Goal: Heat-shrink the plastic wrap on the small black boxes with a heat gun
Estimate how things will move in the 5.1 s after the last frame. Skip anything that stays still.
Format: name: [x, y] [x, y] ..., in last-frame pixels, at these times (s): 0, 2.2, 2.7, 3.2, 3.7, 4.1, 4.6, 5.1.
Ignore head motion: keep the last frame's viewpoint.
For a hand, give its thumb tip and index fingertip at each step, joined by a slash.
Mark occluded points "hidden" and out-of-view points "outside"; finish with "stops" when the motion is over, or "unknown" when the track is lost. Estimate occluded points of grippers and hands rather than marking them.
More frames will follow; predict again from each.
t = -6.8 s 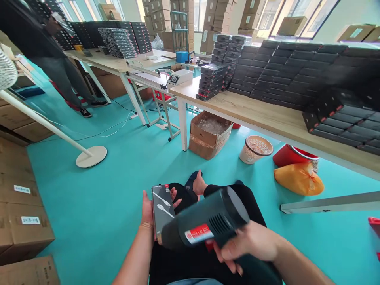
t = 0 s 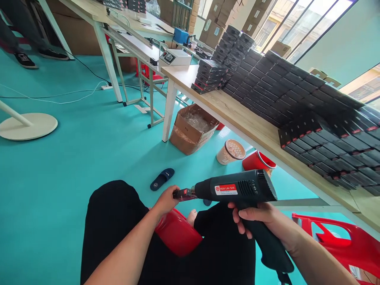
black heat gun: [240, 190] [216, 226] [212, 170] [213, 216] [234, 206] [231, 191] [211, 183] [222, 209]
small black wrapped box: [183, 194] [169, 193] [166, 190] [162, 188] [171, 191] [173, 196] [171, 189] [163, 180]
left hand: [179, 201]/[181, 196] [175, 179]/[169, 181] unknown
right hand: [240, 210]/[231, 207] [213, 256]/[210, 257] [205, 188]/[204, 185] [214, 243]/[210, 242] [228, 219]/[219, 216] [224, 200]/[217, 197] [205, 213]/[208, 220] [219, 230]/[212, 224]

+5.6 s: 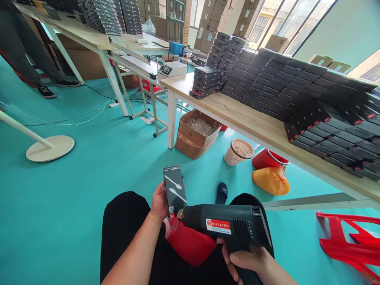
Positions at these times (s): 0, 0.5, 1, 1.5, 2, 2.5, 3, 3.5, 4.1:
black heat gun: [232, 224] [253, 196] [242, 190] [212, 211] [232, 170] [226, 196] [221, 206] [235, 201] [224, 194]
small black wrapped box: [175, 191] [183, 200] [184, 204] [183, 195] [183, 199] [179, 195] [179, 193] [168, 187] [166, 186]
left hand: [167, 180]/[179, 177] [179, 185]/[191, 188] [183, 187]/[191, 193] [179, 186]/[187, 186] [179, 186]/[187, 189] [174, 183]/[182, 185] [173, 183]/[183, 184] [158, 179]/[165, 178] [157, 179]/[164, 182]
right hand: [229, 245]/[221, 243] [249, 211]/[237, 206] [236, 211]/[226, 206] [221, 233]/[223, 237] [222, 194]/[220, 190] [230, 223]/[229, 222] [230, 230]/[230, 231] [227, 228]/[222, 227] [212, 221]/[214, 229]

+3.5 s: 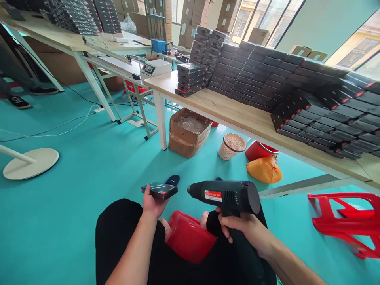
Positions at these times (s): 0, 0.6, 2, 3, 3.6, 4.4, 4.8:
black heat gun: [227, 197] [215, 192] [232, 208] [214, 177] [202, 195] [235, 193] [225, 182]
small black wrapped box: [161, 191] [160, 190] [161, 191] [172, 200] [169, 200] [169, 204] [171, 204]
left hand: [151, 183]/[158, 182] [150, 184]/[157, 186] [157, 191]/[158, 184] [169, 196]/[169, 195] [166, 188]/[170, 189] [164, 188]/[180, 189] [168, 188]/[181, 193]
right hand: [220, 225]/[215, 224] [205, 220]/[207, 228] [232, 231]/[223, 225] [212, 198]/[208, 195] [211, 224]/[207, 217] [232, 204]/[223, 202] [222, 197]/[214, 196]

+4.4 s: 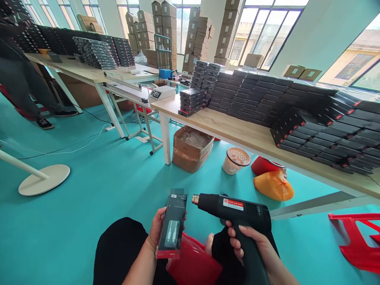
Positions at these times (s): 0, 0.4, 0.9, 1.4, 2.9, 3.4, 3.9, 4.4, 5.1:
black heat gun: [240, 214] [229, 201] [197, 246] [200, 218] [219, 215] [210, 245] [223, 221] [203, 223] [226, 219]
small black wrapped box: [173, 224] [175, 224] [176, 215] [176, 223] [176, 214] [168, 213] [163, 212] [161, 211] [159, 209]
left hand: [169, 207]/[184, 207] [172, 207]/[185, 212] [171, 206]/[180, 207] [171, 206]/[177, 208] [167, 204]/[179, 202] [160, 202]/[171, 194] [149, 205]/[157, 200] unknown
right hand: [237, 227]/[229, 224] [226, 218]/[218, 216] [214, 273]/[216, 275] [207, 262]/[210, 263] [225, 255]/[228, 261] [217, 275]/[220, 283] [214, 250]/[214, 260] [199, 254]/[205, 269] [223, 239]/[213, 236]

